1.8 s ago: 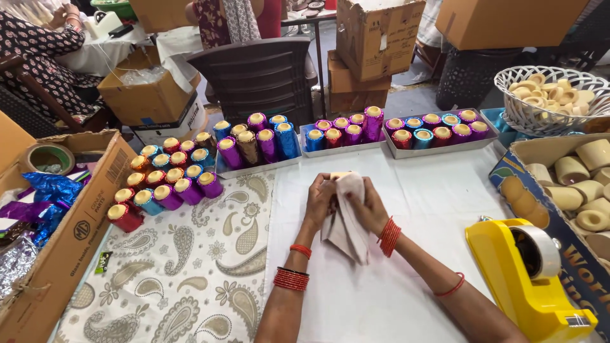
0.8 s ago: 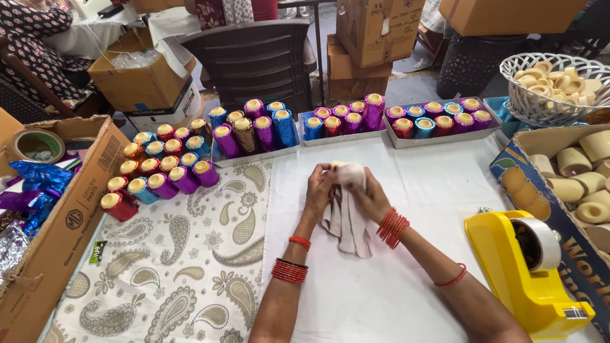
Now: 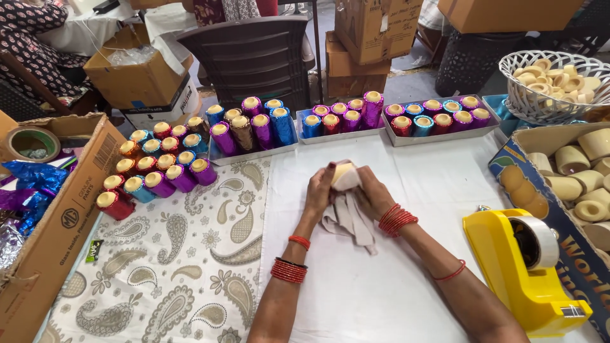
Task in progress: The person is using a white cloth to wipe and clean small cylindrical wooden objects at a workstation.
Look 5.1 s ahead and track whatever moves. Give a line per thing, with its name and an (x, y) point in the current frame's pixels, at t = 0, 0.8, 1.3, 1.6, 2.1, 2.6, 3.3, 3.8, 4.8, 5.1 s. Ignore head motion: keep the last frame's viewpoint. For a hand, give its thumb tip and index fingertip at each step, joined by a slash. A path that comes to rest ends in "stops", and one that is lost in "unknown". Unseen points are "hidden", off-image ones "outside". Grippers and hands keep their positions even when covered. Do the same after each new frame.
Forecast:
white cloth: (348, 207) (344, 208) (345, 208) (347, 208) (348, 208) (349, 208) (366, 196) (341, 189) (350, 202) (343, 200)
small wooden cylinder: (342, 172) (340, 172) (339, 173) (343, 168) (342, 169) (331, 180) (329, 171) (331, 168) (343, 173) (330, 181)
left hand: (330, 165)/(340, 175) (328, 166)/(340, 175) (329, 167)/(338, 175) (338, 170)/(334, 159) (340, 172)/(339, 161) (324, 163)/(338, 175) (312, 166)/(323, 163) (327, 170)/(333, 163) (341, 177)/(336, 161) (325, 167)/(335, 171)
right hand: (351, 187)/(352, 177) (345, 189)/(349, 177) (349, 190)/(351, 180) (351, 182)/(352, 173) (350, 182)/(351, 172) (352, 194)/(345, 182) (394, 158)/(388, 161) (352, 184)/(356, 174) (352, 181)/(349, 175) (347, 197)/(347, 185)

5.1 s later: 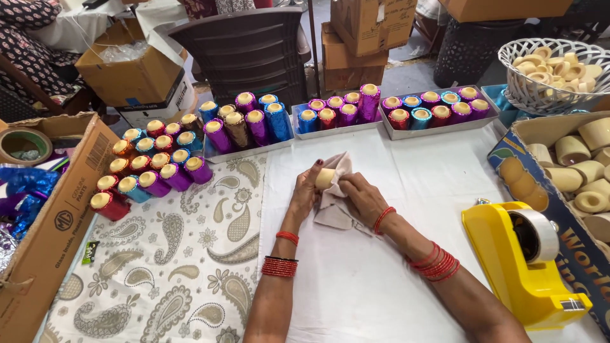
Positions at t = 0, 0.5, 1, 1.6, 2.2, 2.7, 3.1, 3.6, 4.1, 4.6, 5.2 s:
white cloth: (337, 196) (338, 196) (338, 197) (340, 198) (337, 195) (344, 198) (361, 190) (335, 176) (357, 196) (354, 192) (336, 172)
small wooden cylinder: (325, 178) (327, 176) (329, 174) (331, 171) (323, 179) (336, 172) (330, 163) (341, 171) (351, 179) (347, 180) (343, 176)
left hand: (320, 164)/(330, 168) (322, 168)/(332, 172) (321, 168)/(329, 175) (319, 165)/(327, 171) (317, 162)/(331, 166) (331, 180)/(328, 161) (322, 172)/(323, 154) (334, 173)/(332, 163) (346, 175)/(350, 166) (344, 176)/(352, 165) (327, 172)/(339, 161)
right hand: (341, 193)/(341, 181) (340, 191)/(342, 179) (341, 189)/(344, 175) (343, 188)/(344, 176) (343, 194)/(334, 185) (350, 179)/(348, 172) (378, 158)/(359, 158) (334, 189)/(336, 162) (371, 163)/(354, 165) (362, 166)/(356, 154) (339, 186)/(338, 157)

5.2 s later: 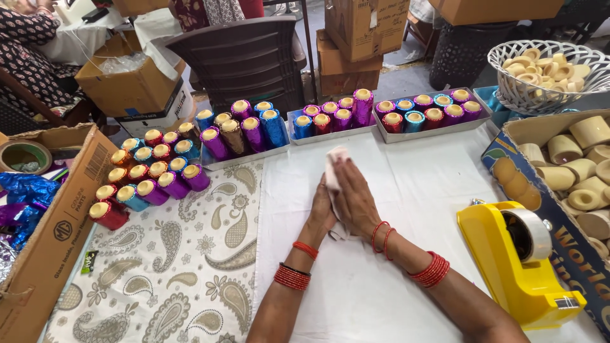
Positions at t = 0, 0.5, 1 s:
white cloth: (335, 176) (346, 194) (358, 195)
left hand: (326, 177)/(337, 165) (341, 173)/(347, 170) (344, 178)/(350, 173)
right hand: (337, 190)/(337, 162) (354, 176)/(355, 154) (366, 170)/(355, 160)

